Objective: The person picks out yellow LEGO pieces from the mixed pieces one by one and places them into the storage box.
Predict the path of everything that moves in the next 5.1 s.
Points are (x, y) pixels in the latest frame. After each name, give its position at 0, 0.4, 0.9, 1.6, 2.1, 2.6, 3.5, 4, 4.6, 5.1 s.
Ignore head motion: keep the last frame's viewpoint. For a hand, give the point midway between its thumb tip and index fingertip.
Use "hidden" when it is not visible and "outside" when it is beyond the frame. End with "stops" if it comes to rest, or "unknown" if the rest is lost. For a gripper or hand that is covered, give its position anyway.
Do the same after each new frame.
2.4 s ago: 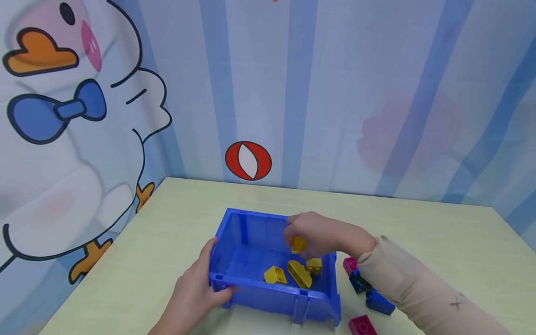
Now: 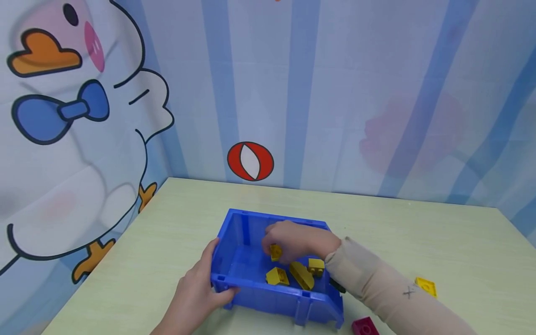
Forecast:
small flat square yellow LEGO piece: (276, 252) (273, 252) (269, 255) (266, 260) (266, 260) (267, 261) (268, 265) stops
right hand: (272, 253) (270, 253) (266, 254) (265, 259) stops

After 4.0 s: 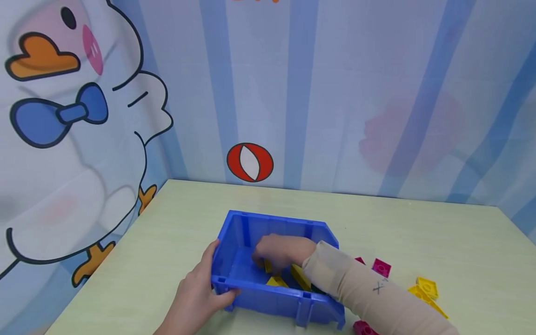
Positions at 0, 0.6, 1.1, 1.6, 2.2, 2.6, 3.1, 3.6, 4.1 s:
right hand: (266, 265) (265, 263) (267, 261) (272, 259) (278, 259) (283, 258) (293, 257) (311, 253) (328, 253)

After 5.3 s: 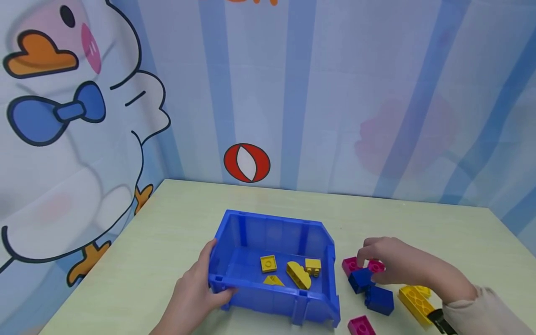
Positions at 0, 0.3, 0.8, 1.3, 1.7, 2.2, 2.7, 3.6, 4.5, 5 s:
small flat square yellow LEGO piece: (422, 289) (422, 289) (422, 289) (422, 289) (422, 289) (417, 281) (417, 281) (417, 279) (419, 278) (421, 281)
right hand: (356, 270) (364, 275) (384, 271) (396, 271) (398, 277) (399, 281) (399, 281) (393, 275) (394, 273) (398, 276)

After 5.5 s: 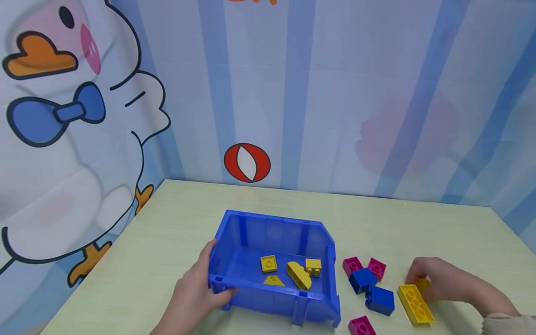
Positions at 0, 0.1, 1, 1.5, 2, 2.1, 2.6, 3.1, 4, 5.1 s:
small flat square yellow LEGO piece: (423, 284) (422, 283) (419, 275) (411, 261) (399, 253) (397, 252) (382, 246) (371, 242) (358, 238) (338, 236)
right hand: (402, 282) (402, 281) (401, 274) (393, 263) (381, 257) (379, 255) (367, 251) (356, 247) (345, 243) (328, 243)

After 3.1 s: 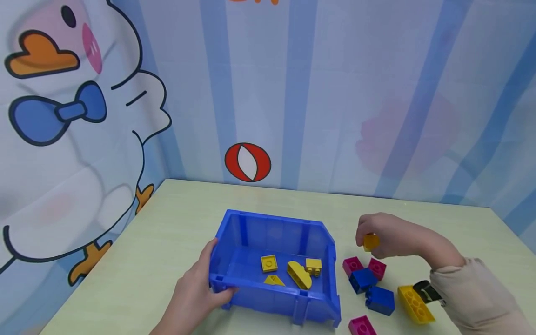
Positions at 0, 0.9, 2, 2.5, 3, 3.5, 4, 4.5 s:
small flat square yellow LEGO piece: (371, 242) (358, 238) (338, 236) (326, 239) (312, 243) (303, 247) (293, 251) (284, 262)
right hand: (357, 247) (345, 243) (328, 243) (319, 245) (306, 248) (299, 251) (289, 254) (280, 263)

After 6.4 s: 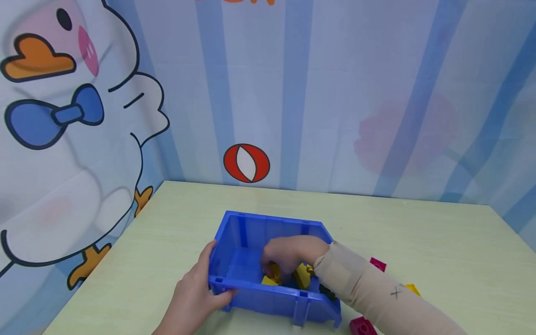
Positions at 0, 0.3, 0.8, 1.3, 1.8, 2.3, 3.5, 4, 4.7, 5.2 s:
small flat square yellow LEGO piece: (276, 273) (277, 272) (278, 274) (278, 276) (281, 278) (282, 279) (288, 278) stops
right hand: (276, 269) (277, 269) (281, 270) (280, 269) (282, 272) (281, 271) (279, 265) (280, 264) (293, 260) (312, 259)

